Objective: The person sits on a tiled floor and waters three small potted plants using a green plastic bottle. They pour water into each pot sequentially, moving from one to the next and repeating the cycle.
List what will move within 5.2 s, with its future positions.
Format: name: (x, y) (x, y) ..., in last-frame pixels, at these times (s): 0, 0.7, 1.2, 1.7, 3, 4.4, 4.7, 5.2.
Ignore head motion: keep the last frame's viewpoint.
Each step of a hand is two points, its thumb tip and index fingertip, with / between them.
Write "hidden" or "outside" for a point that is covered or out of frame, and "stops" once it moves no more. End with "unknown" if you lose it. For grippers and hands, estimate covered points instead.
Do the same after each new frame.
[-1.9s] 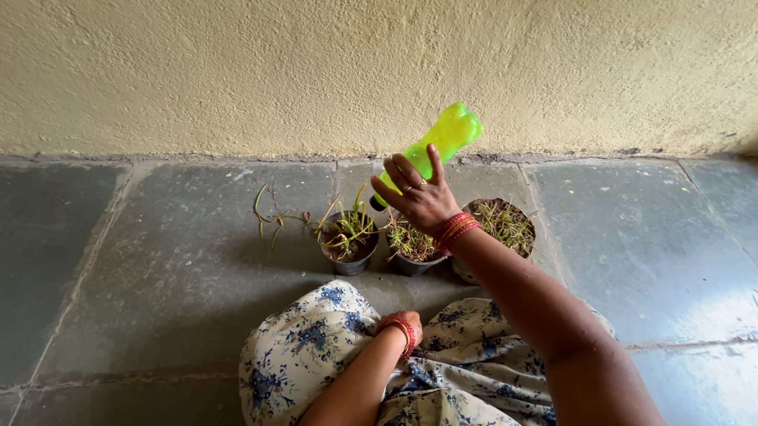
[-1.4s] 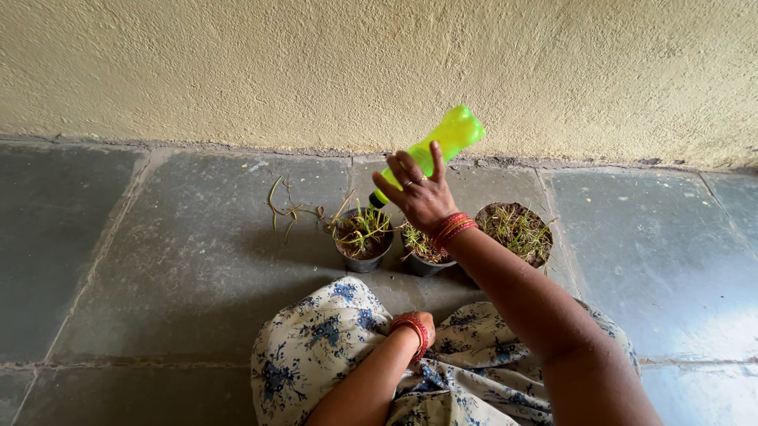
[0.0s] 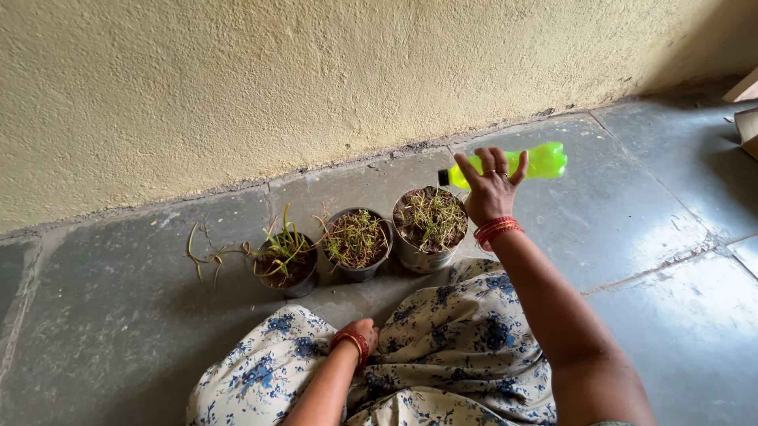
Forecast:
green plastic bottle with black cap: (505, 167) (371, 283) (335, 288) (361, 206) (387, 167) (292, 173) (282, 172) (215, 176)
left hand: (375, 328)/(369, 335) (377, 311)/(353, 263) (357, 299)/(319, 253) (371, 228)/(384, 175) (383, 173)/(416, 157) (294, 196)/(328, 156) (285, 197)/(318, 156) (224, 190)/(255, 157)
right hand: (485, 182)/(455, 158) (379, 295)/(361, 247) (368, 298)/(361, 266) (377, 335)/(366, 325) (374, 327)/(361, 316) stops

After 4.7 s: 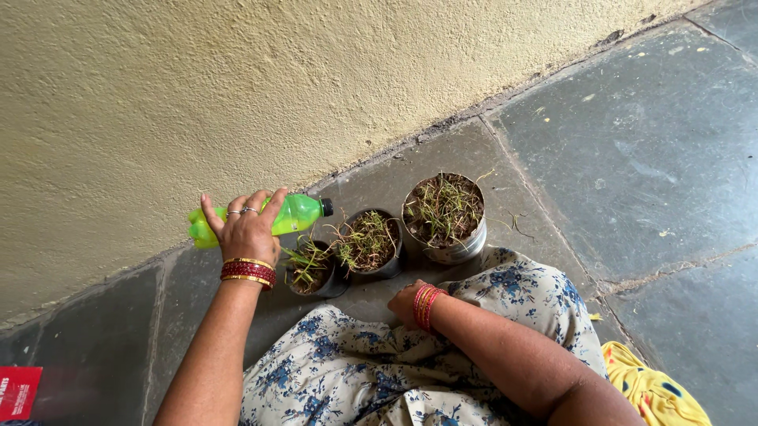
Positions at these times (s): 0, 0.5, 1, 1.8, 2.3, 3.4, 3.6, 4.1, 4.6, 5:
green plastic bottle with black cap: (257, 218) (210, 234) (200, 251) (195, 255) (227, 247) (265, 225) (281, 217) (350, 181) (364, 175) (369, 174)
left hand: (270, 236)/(285, 193) (222, 242)/(239, 207) (216, 258)/(226, 224) (213, 266)/(221, 227) (244, 260)/(252, 220) (281, 243)/(292, 201) (294, 234)/(305, 192) (354, 199)/(376, 158) (367, 182)/(392, 151) (371, 178)/(395, 151)

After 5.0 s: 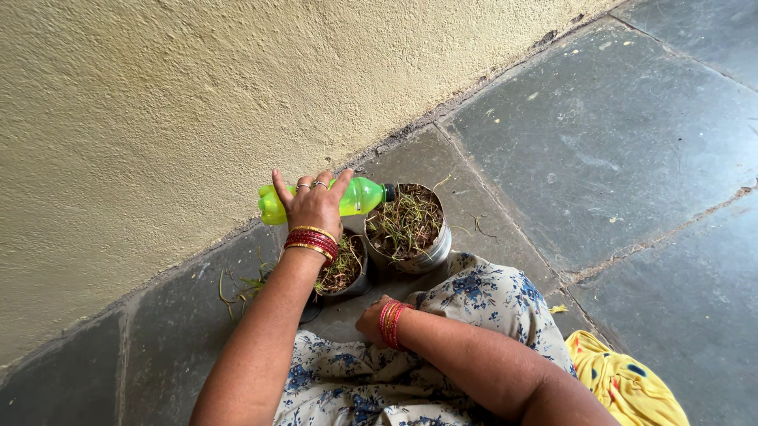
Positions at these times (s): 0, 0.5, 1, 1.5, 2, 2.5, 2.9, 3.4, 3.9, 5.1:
green plastic bottle with black cap: (326, 199) (325, 201) (271, 226) (222, 259) (215, 264) (206, 270) (180, 286) (166, 302) (166, 312) (231, 278)
left hand: (329, 202)/(349, 173) (328, 209)/(349, 173) (284, 238)/(299, 198) (244, 273)/(247, 227) (237, 278)/(239, 232) (233, 287)/(226, 235) (208, 301)/(202, 249) (197, 316)/(188, 265) (199, 323)/(182, 275) (251, 293)/(250, 245)

